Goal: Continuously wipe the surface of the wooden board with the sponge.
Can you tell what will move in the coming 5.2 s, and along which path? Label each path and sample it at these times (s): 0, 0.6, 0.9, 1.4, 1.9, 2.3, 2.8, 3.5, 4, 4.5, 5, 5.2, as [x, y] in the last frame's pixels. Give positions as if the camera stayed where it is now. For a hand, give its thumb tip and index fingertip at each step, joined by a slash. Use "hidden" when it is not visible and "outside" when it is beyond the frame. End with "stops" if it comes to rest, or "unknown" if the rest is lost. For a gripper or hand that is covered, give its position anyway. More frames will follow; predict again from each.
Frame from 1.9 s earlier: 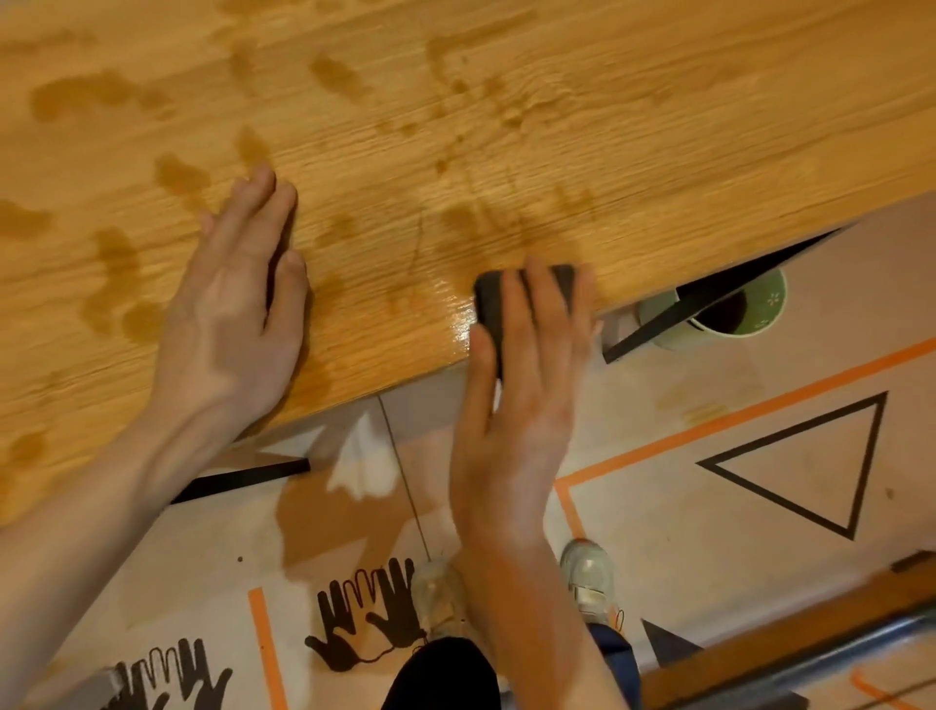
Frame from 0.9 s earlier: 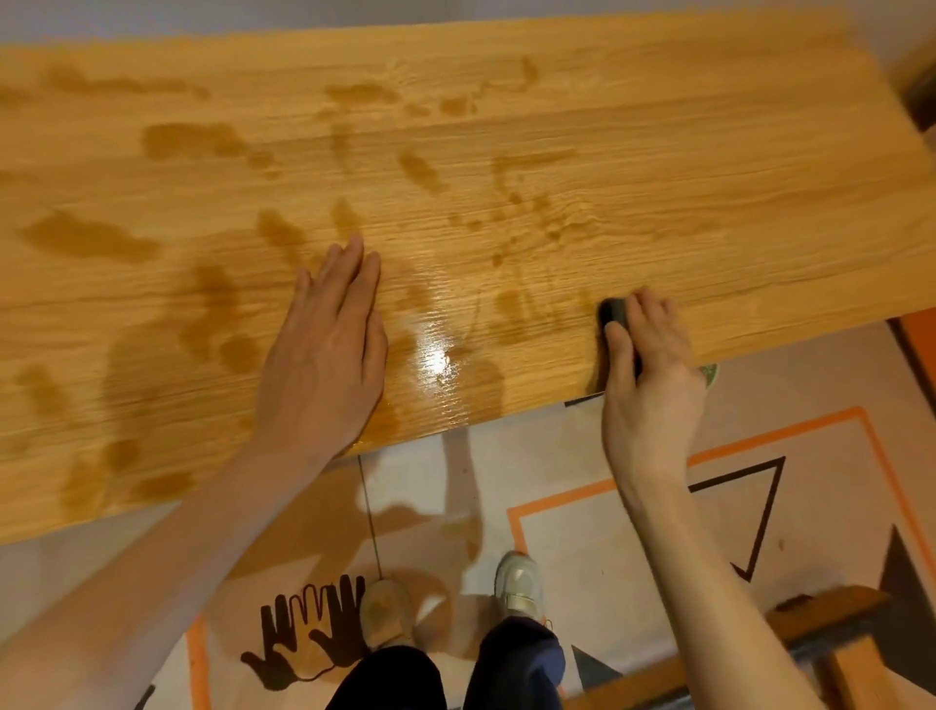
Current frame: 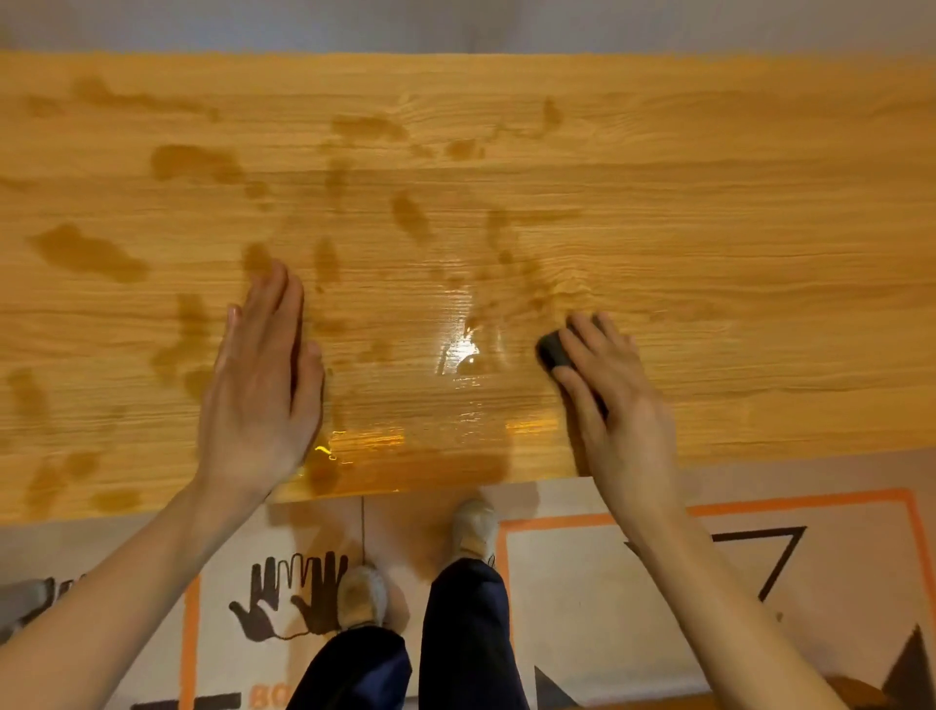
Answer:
black sponge: [579, 366] [559, 286] [529, 429] [473, 432] [405, 429] [381, 307] [473, 278] [601, 246] [453, 227] [370, 191] [462, 191] [479, 200]
left hand: [309, 335]/[286, 274] [306, 338]/[287, 276] [304, 337]/[287, 280] [306, 337]/[285, 278] [308, 335]/[290, 274] [308, 337]/[291, 278] [274, 213]/[252, 160] [275, 221]/[255, 166] [276, 221]/[258, 164] [277, 220]/[259, 166] [278, 131]/[262, 88] [284, 138]/[266, 90]
right hand: [563, 369]/[563, 326] [544, 292]/[537, 259] [515, 459]/[502, 417] [460, 461]/[446, 417] [388, 455]/[368, 409] [359, 322]/[358, 286] [458, 283]/[462, 248] [584, 256]/[582, 217] [454, 252]/[435, 210] [353, 208]/[340, 173] [440, 207]/[439, 167] [470, 218]/[460, 186]

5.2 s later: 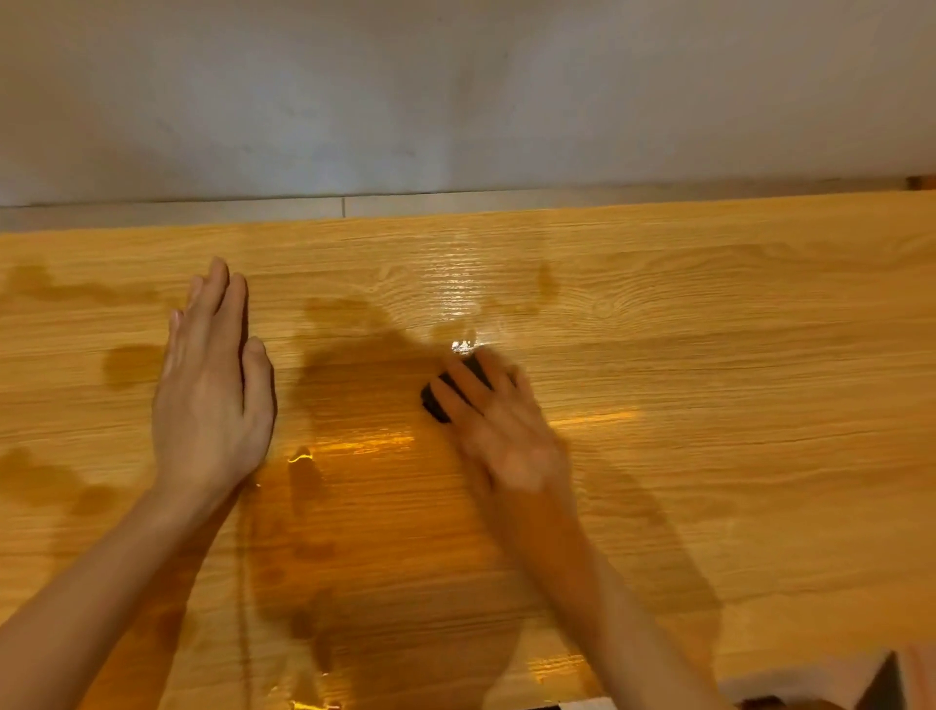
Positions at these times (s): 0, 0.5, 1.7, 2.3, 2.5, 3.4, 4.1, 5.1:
black sponge: [467, 395] [530, 407] [448, 313] [379, 269] [365, 322] [434, 210] [397, 207] [83, 221]
left hand: [250, 335]/[228, 274] [249, 332]/[229, 272] [244, 325]/[222, 266] [240, 330]/[225, 269] [241, 333]/[225, 274] [257, 328]/[226, 273] [259, 331]/[224, 268] [47, 347]/[20, 283]
right hand: [458, 417]/[447, 380] [514, 433]/[502, 386] [431, 326]/[424, 284] [362, 273]/[366, 231] [352, 336]/[354, 284] [405, 210]/[411, 197] [373, 195]/[377, 199] [30, 213]/[44, 201]

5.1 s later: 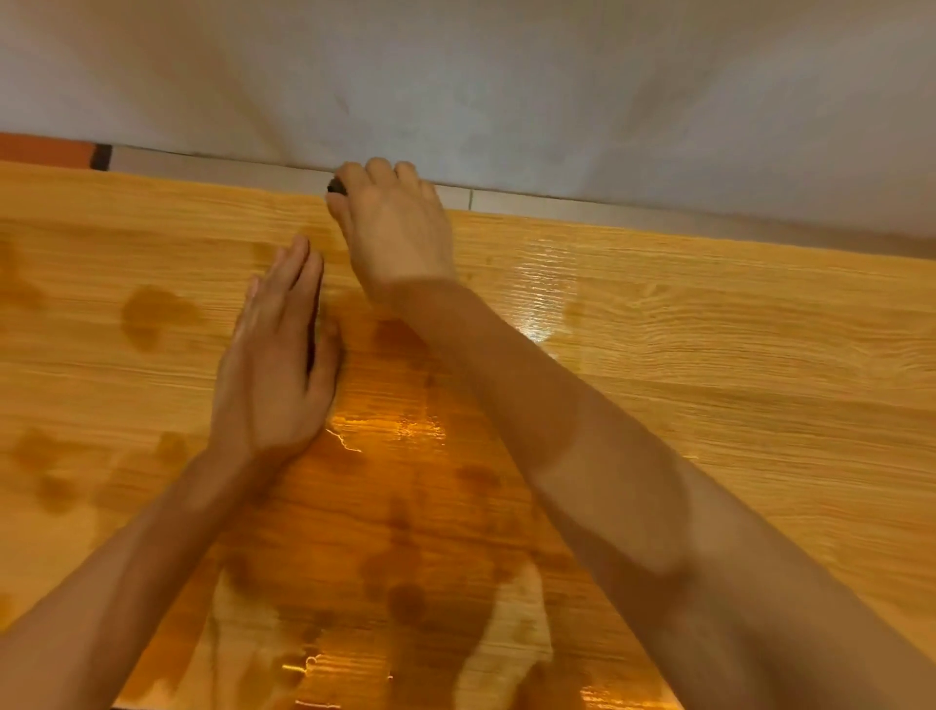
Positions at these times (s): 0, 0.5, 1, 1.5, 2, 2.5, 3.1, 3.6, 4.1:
black sponge: [369, 196] [602, 286] [534, 253] [477, 243] [438, 238] [548, 366] [596, 421] [459, 443] [385, 464]
left hand: [328, 314]/[310, 248] [328, 315]/[308, 251] [327, 318]/[307, 252] [326, 319]/[305, 252] [327, 317]/[306, 249] [326, 318]/[305, 250] [320, 342]/[303, 279] [312, 463]/[297, 394] [317, 459]/[298, 393]
right hand: [337, 184]/[338, 172] [583, 292]/[596, 248] [511, 255]/[526, 211] [455, 246]/[467, 200] [417, 240]/[427, 197] [531, 373]/[541, 323] [574, 431]/[593, 384] [443, 465]/[440, 414] [355, 496]/[361, 429]

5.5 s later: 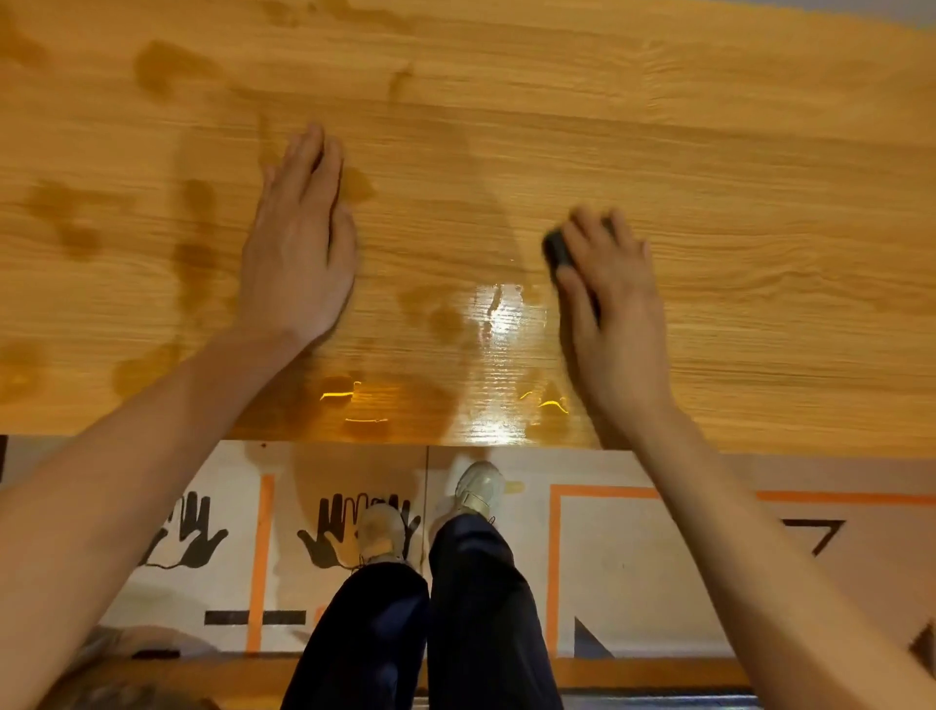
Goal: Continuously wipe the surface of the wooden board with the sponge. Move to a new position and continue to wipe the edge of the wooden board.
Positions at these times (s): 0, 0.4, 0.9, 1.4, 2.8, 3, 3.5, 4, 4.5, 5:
black sponge: [582, 262] [545, 370] [491, 300] [436, 271] [646, 396] [467, 379] [623, 420] [581, 441] [440, 428] [356, 420]
left hand: [339, 193]/[322, 131] [324, 272]/[308, 203] [324, 273]/[310, 206] [325, 273]/[311, 204] [322, 272]/[313, 204] [321, 270]/[312, 202] [258, 345]/[260, 283] [251, 347]/[260, 287] [251, 349]/[262, 287] [262, 359]/[256, 288]
right hand: [571, 265]/[567, 223] [523, 382]/[517, 334] [467, 307]/[465, 270] [416, 278]/[412, 243] [630, 394]/[640, 352] [457, 388]/[447, 362] [627, 426]/[623, 380] [566, 464]/[564, 400] [452, 445]/[445, 405] [373, 443]/[349, 399]

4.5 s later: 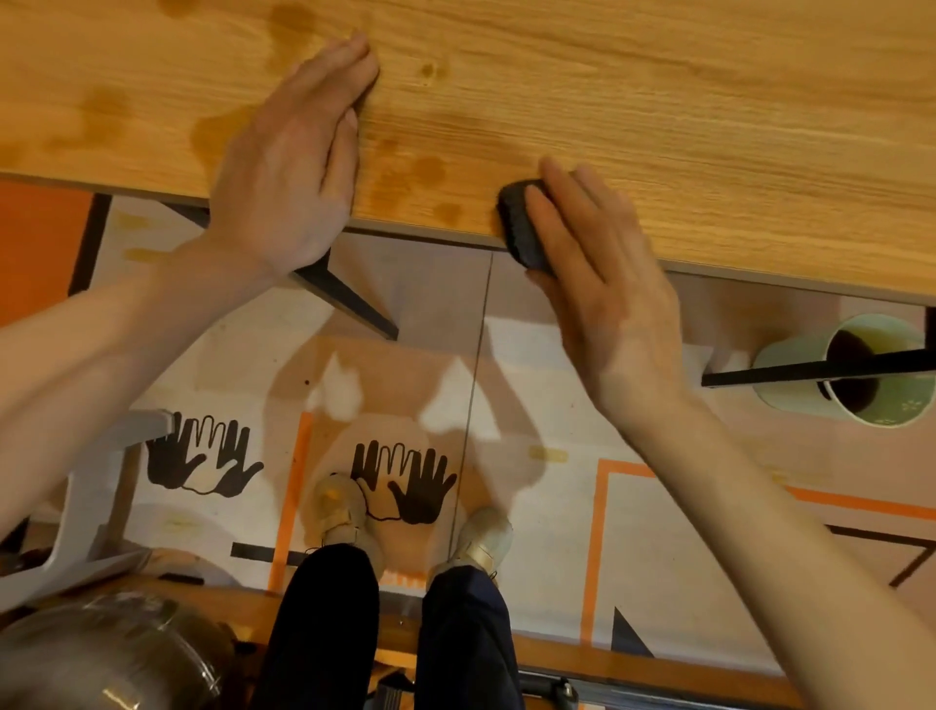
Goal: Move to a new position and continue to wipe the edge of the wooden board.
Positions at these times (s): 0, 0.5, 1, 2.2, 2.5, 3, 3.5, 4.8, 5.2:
black sponge: [543, 228] [448, 207] [331, 194] [425, 168] [439, 43] [387, 46] [323, 62] [210, 36] [424, 51]
left hand: [343, 103]/[360, 50] [353, 118]/[354, 45] [176, 72]/[191, 10] [179, 83]/[190, 14] [178, 86]/[191, 18] [171, 79]/[192, 16] [139, 43]/outside [135, 23]/outside [136, 26]/outside
right hand: [554, 256]/[555, 193] [462, 244]/[445, 173] [331, 226]/[323, 179] [400, 175]/[426, 120] [412, 33]/outside [353, 37]/[382, 0] [292, 50]/[316, 12] [183, 53]/[196, 16] [409, 68]/[418, 21]

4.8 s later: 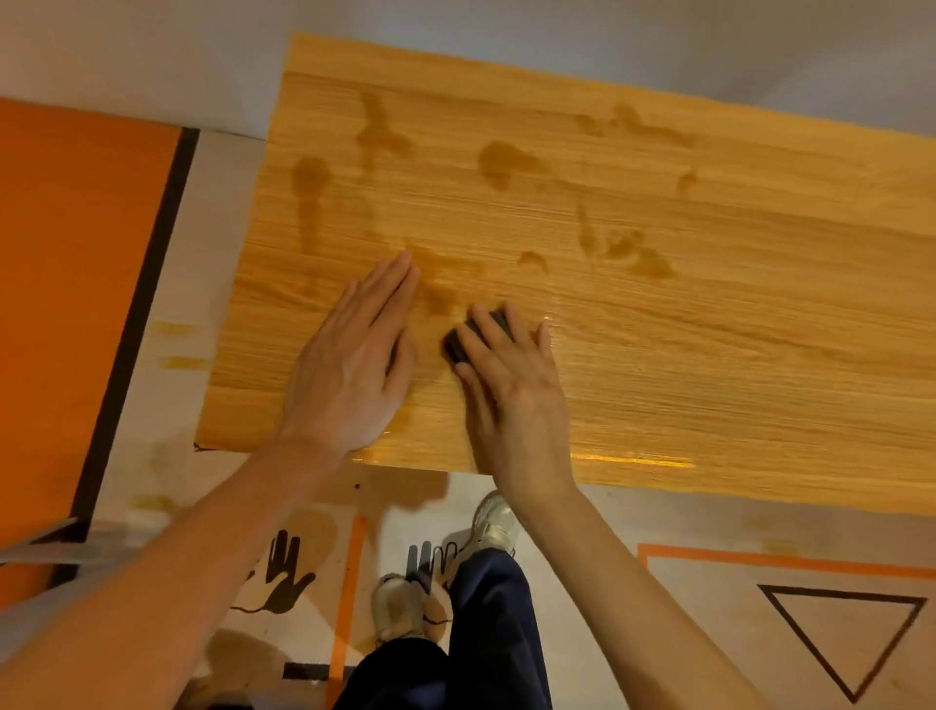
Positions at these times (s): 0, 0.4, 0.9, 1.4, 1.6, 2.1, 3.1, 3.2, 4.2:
black sponge: [483, 345] [645, 353] [700, 337] [638, 306] [681, 300] [714, 297] [533, 203] [665, 229] [668, 170]
left hand: [408, 324]/[409, 263] [408, 326]/[409, 265] [409, 327]/[409, 266] [419, 255]/[413, 200] [425, 202]/[417, 151] [430, 205]/[422, 153] [428, 210]/[426, 157] [429, 209]/[426, 156] [447, 136]/[438, 91]
right hand: [465, 362]/[464, 324] [633, 365]/[636, 327] [686, 353]/[690, 313] [632, 327]/[625, 289] [667, 308]/[669, 271] [695, 298]/[706, 269] [522, 214]/[521, 187] [650, 230]/[655, 200] [657, 188]/[652, 152]

